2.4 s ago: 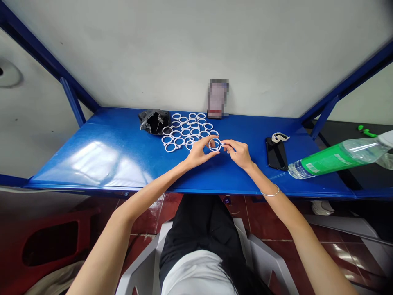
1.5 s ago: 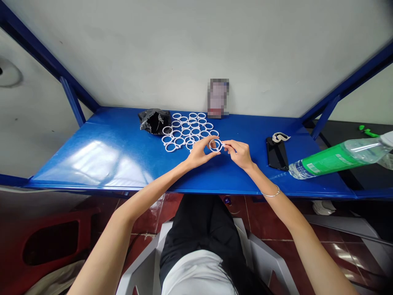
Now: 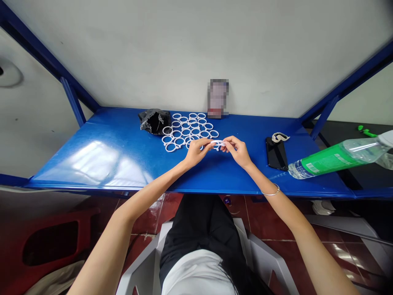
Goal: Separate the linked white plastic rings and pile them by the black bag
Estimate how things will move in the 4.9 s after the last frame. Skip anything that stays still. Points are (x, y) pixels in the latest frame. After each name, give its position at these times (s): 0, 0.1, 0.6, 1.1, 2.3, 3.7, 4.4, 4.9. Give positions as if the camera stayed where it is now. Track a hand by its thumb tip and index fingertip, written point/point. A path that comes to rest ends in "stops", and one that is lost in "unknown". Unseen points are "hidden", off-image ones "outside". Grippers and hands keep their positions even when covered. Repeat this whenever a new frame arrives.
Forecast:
left hand: (216, 143)/(216, 146) (216, 142)/(215, 148) (214, 138)/(215, 146) (217, 142)/(217, 151) (217, 141)/(213, 152) (219, 152)/(218, 144) stops
right hand: (224, 142)/(222, 144) (224, 142)/(221, 144) (221, 146)/(221, 141) stops

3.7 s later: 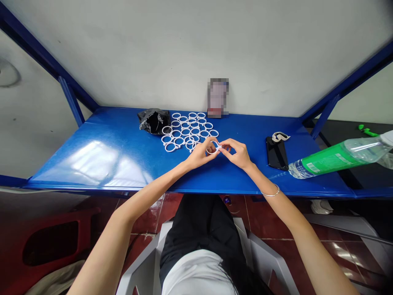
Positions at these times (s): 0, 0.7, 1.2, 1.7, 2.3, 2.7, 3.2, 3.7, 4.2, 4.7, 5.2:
left hand: (219, 152)/(218, 143) (219, 153)/(219, 145) (221, 153)/(219, 141) (222, 154)/(219, 143) (220, 151)/(217, 136) (219, 149)/(216, 147) (214, 139)/(210, 149) stops

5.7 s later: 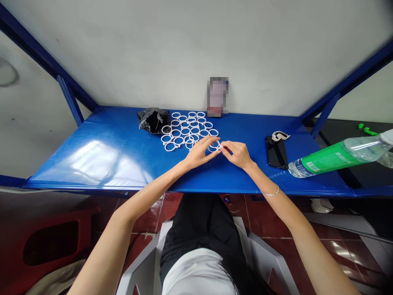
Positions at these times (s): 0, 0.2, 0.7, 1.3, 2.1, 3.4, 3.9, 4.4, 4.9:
left hand: (220, 151)/(221, 140) (220, 151)/(220, 142) (219, 151)/(219, 143) (219, 151)/(218, 144) (219, 145)/(222, 150) (218, 146)/(215, 151) (218, 148)/(215, 151) (218, 149)/(216, 153) (219, 154)/(216, 155)

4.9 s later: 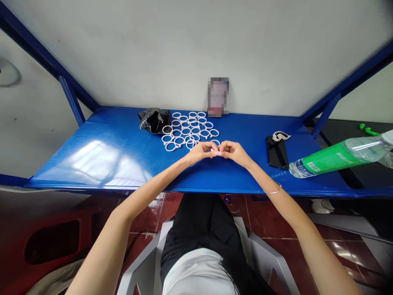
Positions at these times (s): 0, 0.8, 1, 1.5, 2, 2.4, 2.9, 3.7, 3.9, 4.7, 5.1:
left hand: (220, 154)/(217, 155) (220, 155)/(215, 154) (220, 156)/(215, 154) (220, 147)/(216, 149) (222, 150)/(219, 143) (223, 155)/(221, 142) (220, 150)/(218, 134) (221, 151)/(217, 138) stops
right hand: (218, 154)/(221, 153) (217, 154)/(220, 154) (217, 154)/(220, 154) (219, 148)/(220, 148) (219, 148)/(217, 145) (221, 146)/(220, 145) (222, 145)/(220, 142) (223, 144)/(221, 143) stops

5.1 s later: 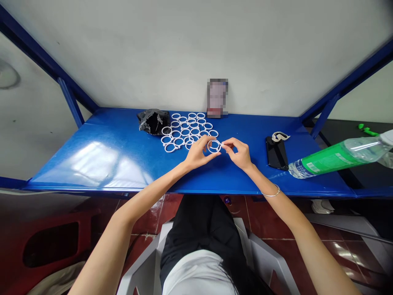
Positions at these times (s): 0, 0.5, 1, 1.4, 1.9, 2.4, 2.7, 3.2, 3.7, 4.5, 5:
right hand: (223, 146)/(222, 146) (223, 146)/(222, 147) (223, 146)/(221, 148) (223, 146)/(222, 149) (222, 146)/(220, 144) (218, 151)/(217, 142) (218, 151)/(218, 145) (217, 152)/(214, 149) (216, 153)/(212, 153) (217, 152)/(214, 155) (218, 151)/(212, 151)

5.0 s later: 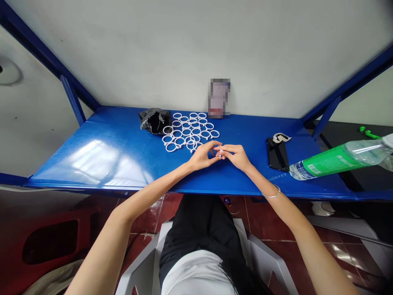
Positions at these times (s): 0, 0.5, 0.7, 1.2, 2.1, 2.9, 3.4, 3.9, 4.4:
left hand: (223, 157)/(222, 146) (223, 157)/(222, 147) (223, 157)/(222, 146) (221, 155)/(221, 144) (222, 155)/(221, 142) (219, 149)/(219, 147) stops
right hand: (219, 151)/(213, 151) (220, 151)/(214, 152) (219, 151)/(214, 152) (220, 151)/(219, 149) (221, 149)/(219, 145) (221, 149)/(220, 149) stops

